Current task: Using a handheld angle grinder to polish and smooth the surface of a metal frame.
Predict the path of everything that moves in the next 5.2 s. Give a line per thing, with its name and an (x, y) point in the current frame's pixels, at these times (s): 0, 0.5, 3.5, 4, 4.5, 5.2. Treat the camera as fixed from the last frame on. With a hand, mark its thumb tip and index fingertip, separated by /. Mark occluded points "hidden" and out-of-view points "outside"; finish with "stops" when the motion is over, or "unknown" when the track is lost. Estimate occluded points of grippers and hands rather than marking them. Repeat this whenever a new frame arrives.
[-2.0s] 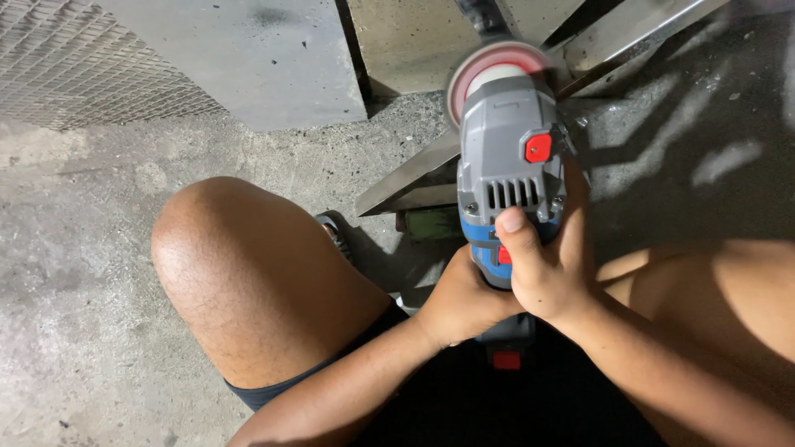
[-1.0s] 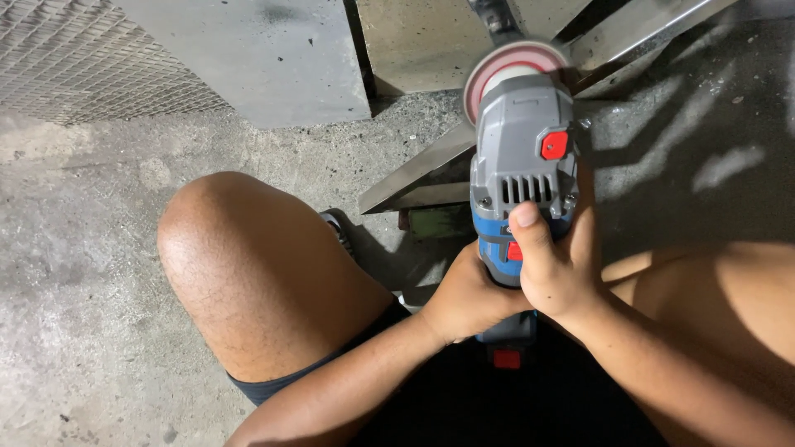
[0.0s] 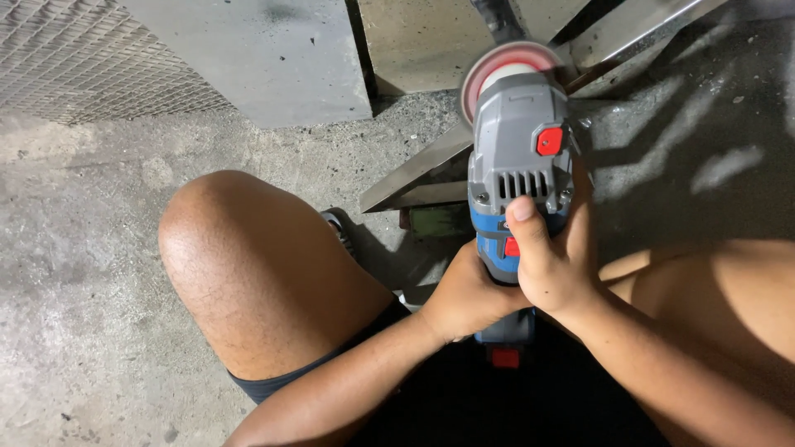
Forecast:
blue and gray angle grinder: (518, 185) (512, 182) (556, 249) (547, 244) (544, 238) (545, 227)
left hand: (548, 296)/(534, 253) (545, 294)/(530, 252) (504, 341)/(485, 309) (499, 340)/(480, 310) (501, 335)/(478, 307) (504, 326)/(483, 294)

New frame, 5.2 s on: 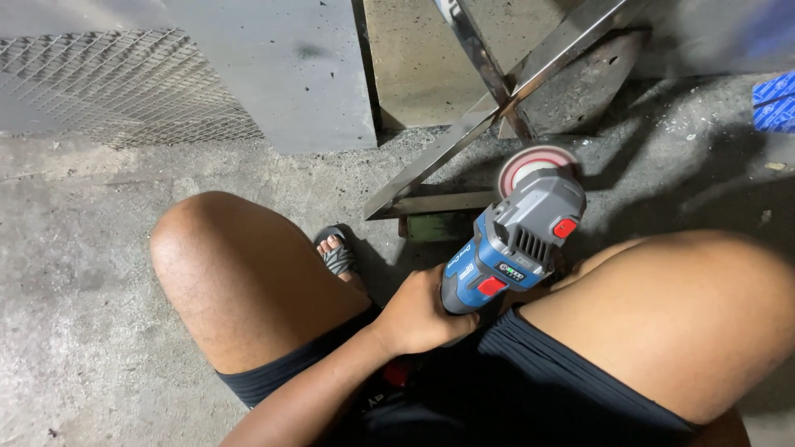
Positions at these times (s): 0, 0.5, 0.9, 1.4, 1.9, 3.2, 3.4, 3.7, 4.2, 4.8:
blue and gray angle grinder: (514, 242) (500, 225) (537, 202) (523, 192) (513, 198) (509, 187) (504, 185) (509, 187) (516, 192) (506, 183)
left hand: (477, 324)/(462, 299) (471, 313)/(459, 284) (480, 287)/(476, 247) (461, 265)/(464, 232) (458, 266)/(454, 251) (465, 259)/(442, 245) (463, 254)/(439, 241) (464, 259)/(440, 245) (469, 263)/(445, 246) (468, 255)/(445, 239)

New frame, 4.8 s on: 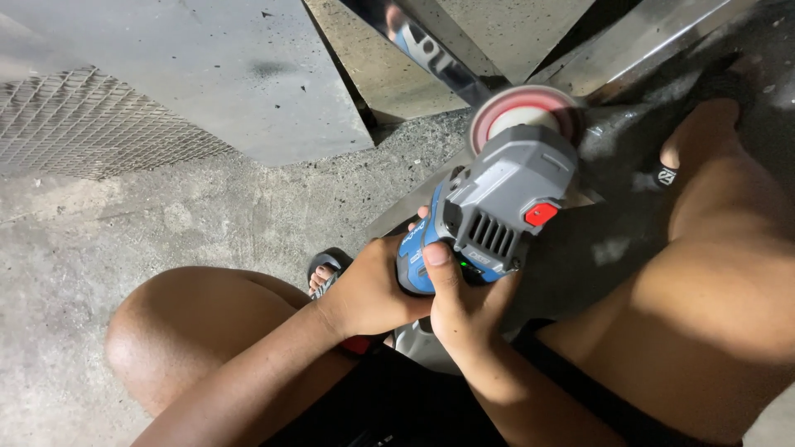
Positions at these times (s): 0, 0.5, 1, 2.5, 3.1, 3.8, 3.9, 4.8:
right hand: (426, 244)/(461, 199) (422, 249)/(458, 200) (445, 241)/(482, 203) (428, 239)/(479, 199) (449, 234)/(483, 197) (414, 241)/(473, 189) (416, 239)/(475, 188) (460, 224)/(498, 199)

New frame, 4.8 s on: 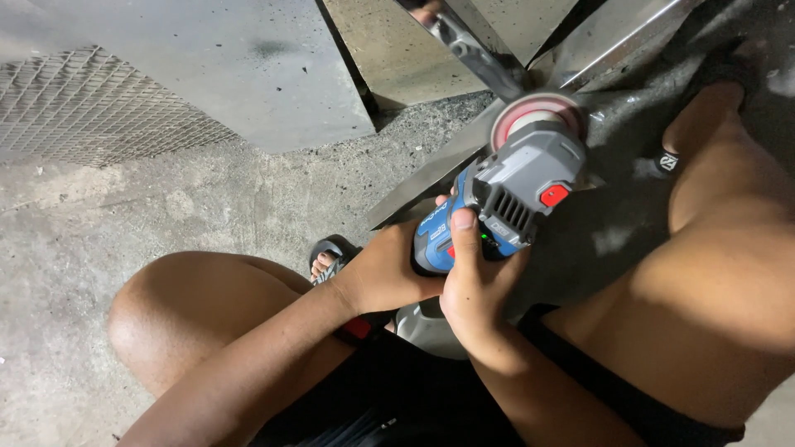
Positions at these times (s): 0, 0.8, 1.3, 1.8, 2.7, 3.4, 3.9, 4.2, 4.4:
blue and gray angle grinder: (503, 200) (510, 201) (508, 194) (497, 195) (497, 196) (482, 191) stops
left hand: (460, 287)/(435, 254) (449, 274)/(439, 212) (448, 272)/(436, 207) (440, 273)/(426, 209) (444, 276)/(426, 211) (435, 271)/(420, 210) stops
right hand: (461, 206)/(499, 182) (446, 209)/(497, 189) (440, 203)/(485, 181) (433, 204)/(468, 181) (434, 207)/(481, 183) (410, 209)/(460, 181) (400, 219)/(461, 170) (405, 208)/(444, 179) (407, 219)/(470, 170)

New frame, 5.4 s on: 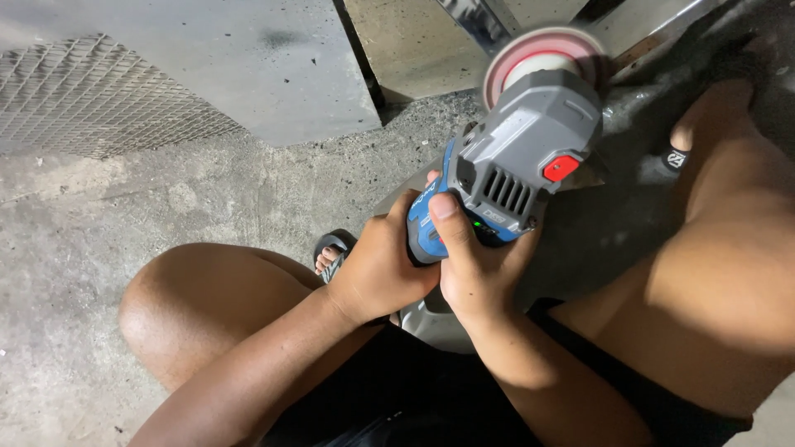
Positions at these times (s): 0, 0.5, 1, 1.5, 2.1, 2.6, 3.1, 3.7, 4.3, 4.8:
blue and gray angle grinder: (504, 174) (514, 180) (529, 185) (526, 183) (517, 175) (506, 171) (520, 179) (529, 187) (520, 180) (505, 174)
left hand: (445, 263)/(431, 203) (448, 265)/(436, 205) (459, 268)/(449, 205) (460, 267)/(447, 202) (457, 262)/(441, 197) (456, 255)/(436, 194) (459, 262)/(446, 201) (466, 266)/(451, 203) (461, 263)/(445, 200) (455, 258)/(436, 200)
right hand: (420, 190)/(493, 152) (444, 188)/(498, 157) (480, 188)/(524, 169) (476, 189)/(526, 169) (450, 188)/(507, 162) (424, 189)/(495, 150) (459, 191)/(508, 162) (480, 193)/(527, 170) (456, 193)/(512, 170) (426, 196)/(497, 160)

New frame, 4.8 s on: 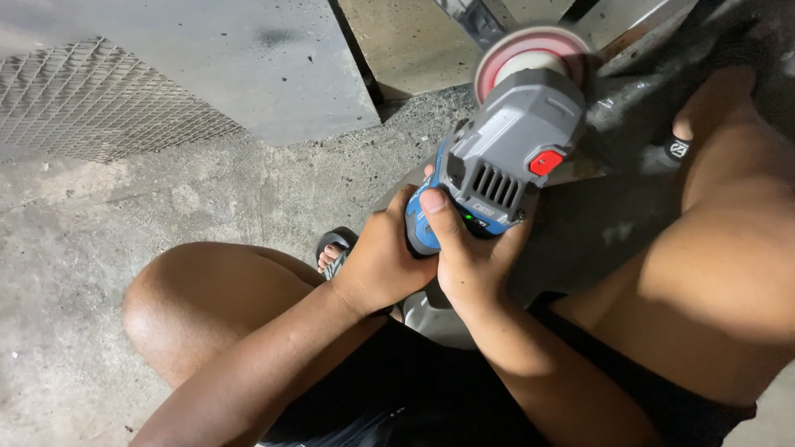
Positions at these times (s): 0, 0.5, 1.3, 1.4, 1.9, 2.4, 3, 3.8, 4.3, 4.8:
blue and gray angle grinder: (494, 166) (500, 170) (516, 182) (518, 180) (501, 174) (485, 164) (506, 176) (544, 199) (517, 209) (527, 207)
left hand: (447, 253)/(428, 195) (451, 256)/(432, 196) (459, 263)/(442, 203) (459, 262)/(444, 202) (453, 259)/(433, 199) (452, 251)/(427, 191) (463, 264)/(440, 202) (502, 288)/(476, 225) (490, 240)/(473, 196) (449, 237)/(439, 206)
right hand: (414, 191)/(485, 153) (427, 191)/(493, 155) (468, 188)/(519, 169) (468, 186)/(521, 169) (430, 189)/(497, 157) (406, 194)/(485, 148) (441, 194)/(508, 159) (478, 249)/(599, 186) (473, 253)/(560, 200) (479, 249)/(565, 194)

